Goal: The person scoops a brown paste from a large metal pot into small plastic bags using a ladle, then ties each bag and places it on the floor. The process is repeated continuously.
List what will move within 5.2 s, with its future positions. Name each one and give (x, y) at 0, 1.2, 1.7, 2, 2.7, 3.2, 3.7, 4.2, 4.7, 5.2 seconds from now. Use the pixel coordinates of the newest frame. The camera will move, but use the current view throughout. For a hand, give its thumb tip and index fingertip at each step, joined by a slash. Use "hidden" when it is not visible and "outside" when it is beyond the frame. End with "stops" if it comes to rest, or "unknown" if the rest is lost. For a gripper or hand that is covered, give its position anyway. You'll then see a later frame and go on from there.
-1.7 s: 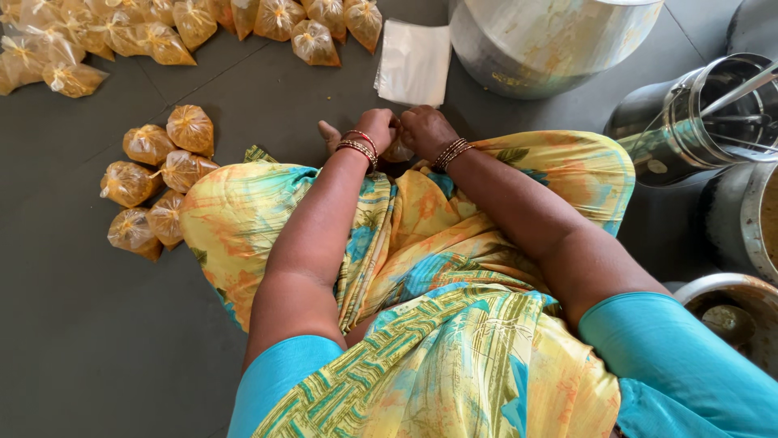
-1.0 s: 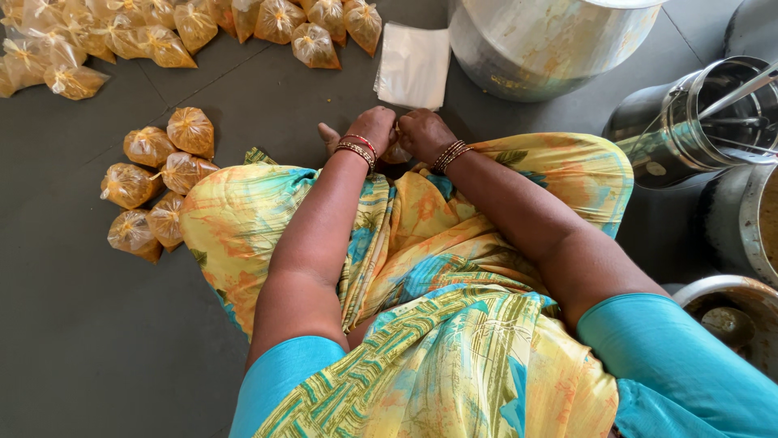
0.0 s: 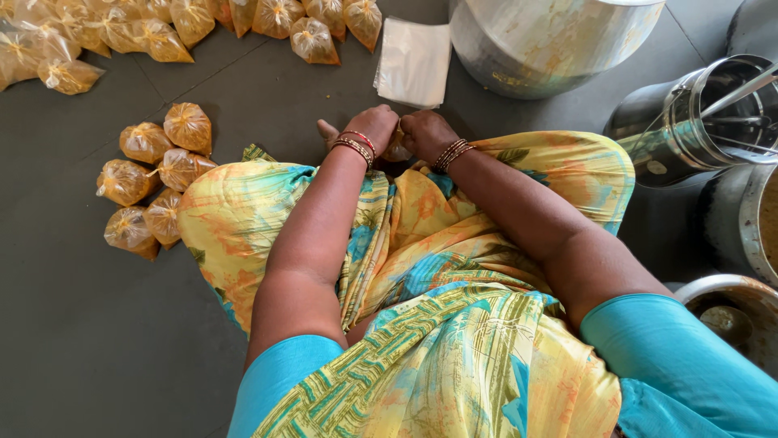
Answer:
small plastic bag filled with orange-brown paste: (396, 146) (393, 145) (393, 147) (395, 149) (400, 152) (399, 155) (391, 136) (399, 143) (399, 146) (423, 140)
left hand: (390, 126)/(393, 125) (392, 126)/(393, 121) (395, 125)/(391, 119) (392, 127)/(390, 120) (392, 129)/(391, 127) (390, 125)/(391, 125) (371, 112)/(376, 111) (389, 129)/(388, 127) (391, 123)/(391, 123) (422, 120)/(420, 118)
right hand: (406, 139)/(409, 133) (405, 134)/(407, 130) (403, 137)/(404, 128) (404, 138)/(405, 125) (403, 140)/(405, 129) (404, 137)/(403, 128) (407, 130)/(411, 125) (407, 129)/(410, 123) (408, 136)/(408, 127) (425, 118)/(429, 116)

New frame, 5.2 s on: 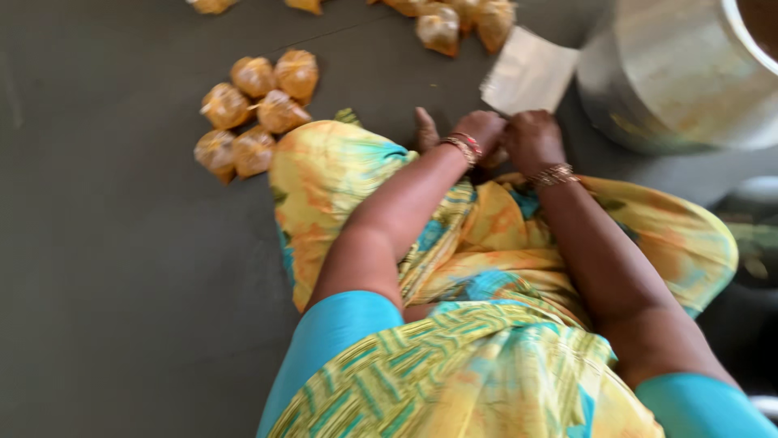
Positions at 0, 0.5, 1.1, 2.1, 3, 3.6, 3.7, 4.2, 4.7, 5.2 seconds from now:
small plastic bag filled with orange-brown paste: (496, 155) (464, 97) (124, 47) (138, 76) (205, 38) (556, 7) outside (626, 19) outside (128, 106)
left hand: (501, 135)/(499, 133) (466, 68)/(462, 64) (32, 19)/outside (76, 66)/(80, 68) (114, 3)/outside outside outside outside outside (71, 84)/(60, 90)
right hand: (506, 134)/(511, 133) (523, 119)/(522, 116) (484, 121)/(487, 127) (487, 122)/(490, 120) (488, 142)/(491, 144) (467, 144)/(469, 140) (467, 145)/(467, 142) (461, 151)/(464, 141) (463, 150)/(466, 146) (460, 154)/(463, 149)

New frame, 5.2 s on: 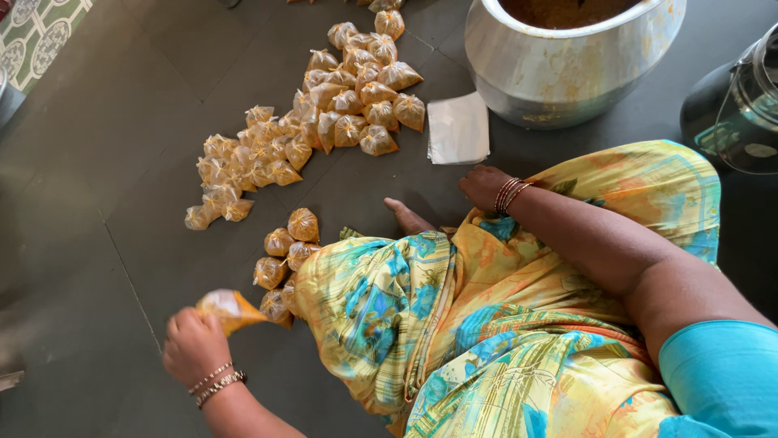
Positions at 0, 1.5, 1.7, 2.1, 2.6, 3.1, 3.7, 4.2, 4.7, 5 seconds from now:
small plastic bag filled with orange-brown paste: (229, 311) (292, 346) (292, 343) (292, 333) (299, 327) (314, 309) (314, 309) (311, 310) (286, 329) (286, 329)
left hand: (201, 316)/(197, 323) (280, 333)/(273, 343) (279, 340)/(272, 351) (280, 338)/(269, 344) (285, 333)/(280, 338) (271, 333)/(272, 333) (297, 317)/(295, 317) (307, 313)/(306, 312) (271, 272)/(260, 268) (449, 153)/(411, 132)
right hand: (468, 197)/(469, 190) (473, 201)/(473, 194) (475, 198)/(476, 190) (478, 191)/(480, 186) (479, 184)/(481, 182) (494, 157)/(503, 152) (496, 160)/(505, 156) (489, 162)/(497, 157) (481, 159)/(482, 152) (465, 155)/(456, 119)

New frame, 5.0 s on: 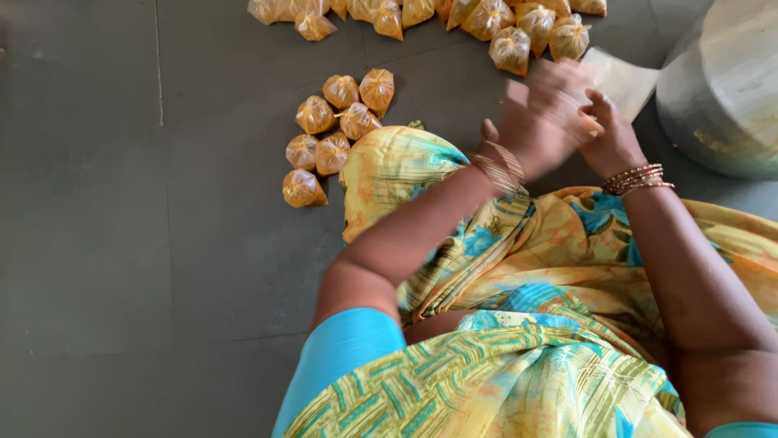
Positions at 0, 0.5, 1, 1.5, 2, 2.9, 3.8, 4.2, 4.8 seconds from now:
clear empty plastic bag: (622, 83) (622, 83) (622, 83) (622, 83) (592, 93) (577, 94) (567, 115) (560, 128) (541, 126)
left hand: (594, 125)/(582, 76) (609, 130)/(601, 90) (600, 122)/(605, 87) (513, 141)/(511, 106) (500, 104)/(499, 85) (527, 112)/(523, 97) (543, 116)/(531, 112) (531, 112)/(530, 113) (496, 69)/(505, 78)
right hand: (568, 135)/(589, 94) (537, 209)/(525, 155) (587, 190)/(575, 138) (592, 122)/(585, 102) (565, 117)/(564, 112) (597, 108)/(597, 94) (576, 126)/(607, 76) (552, 150)/(587, 73) (536, 138)/(540, 104)

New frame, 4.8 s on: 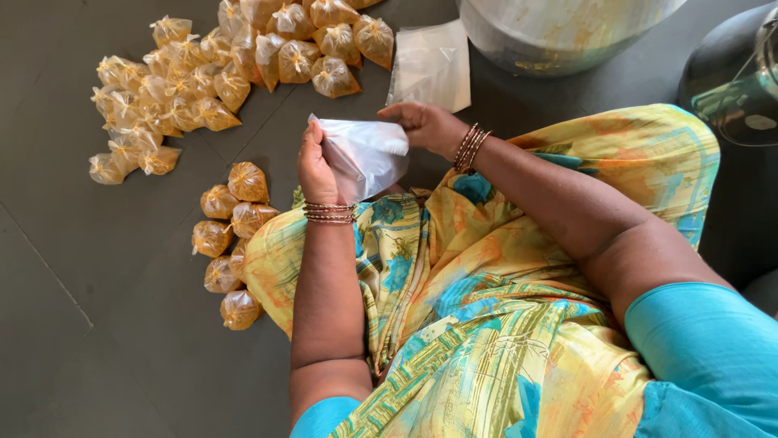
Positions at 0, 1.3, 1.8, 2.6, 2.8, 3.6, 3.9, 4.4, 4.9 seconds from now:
clear empty plastic bag: (362, 156) (381, 122) (368, 141) (369, 151) (376, 152) (367, 141) (345, 140) (259, 67) (292, 111)
left hand: (309, 124)/(323, 125) (379, 145)/(379, 137) (365, 142)/(365, 144) (358, 156)/(354, 147) (384, 171)/(385, 161) (348, 133)/(352, 135) (338, 141)/(328, 124) (378, 180)/(375, 171) (401, 149)/(398, 131)
right hand: (395, 141)/(380, 111) (381, 135)/(371, 100) (382, 144)/(372, 126) (407, 141)/(398, 128) (412, 129)/(403, 121) (414, 132)/(403, 116) (429, 120)/(419, 89) (458, 132)/(449, 110) (444, 85)/(425, 67)

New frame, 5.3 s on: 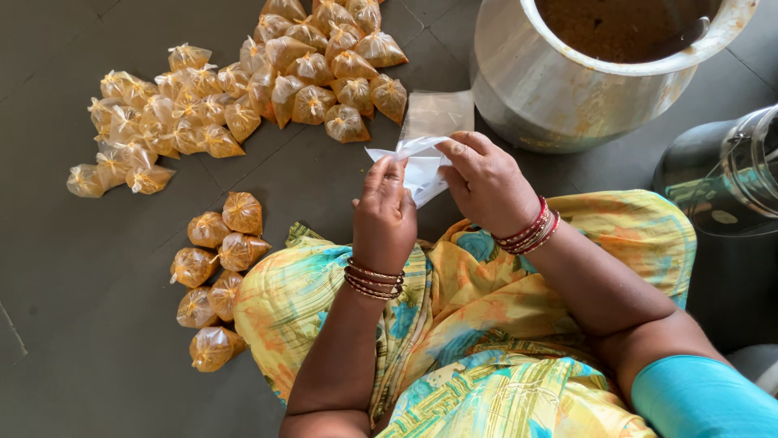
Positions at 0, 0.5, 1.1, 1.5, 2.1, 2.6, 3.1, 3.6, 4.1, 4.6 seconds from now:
clear empty plastic bag: (416, 167) (405, 172) (407, 189) (409, 196) (413, 195) (423, 197) (483, 11) outside outside outside
long-handled metal ladle: (703, 27) (703, 27) hidden hidden hidden (551, 45) (623, 30) outside outside outside
left hand: (405, 194)/(400, 157) (403, 201)/(393, 168) (400, 206)/(397, 176) (405, 209)/(401, 181) (407, 207)/(400, 180) (406, 212)/(403, 185) (451, 1)/outside outside outside outside
right hand: (448, 166)/(436, 146) (455, 176)/(437, 158) (564, 60)/(561, 56) (610, 63)/(613, 51) (551, 57)/(534, 54) (585, 38)/(592, 24) (656, 56)/(664, 46) outside outside outside

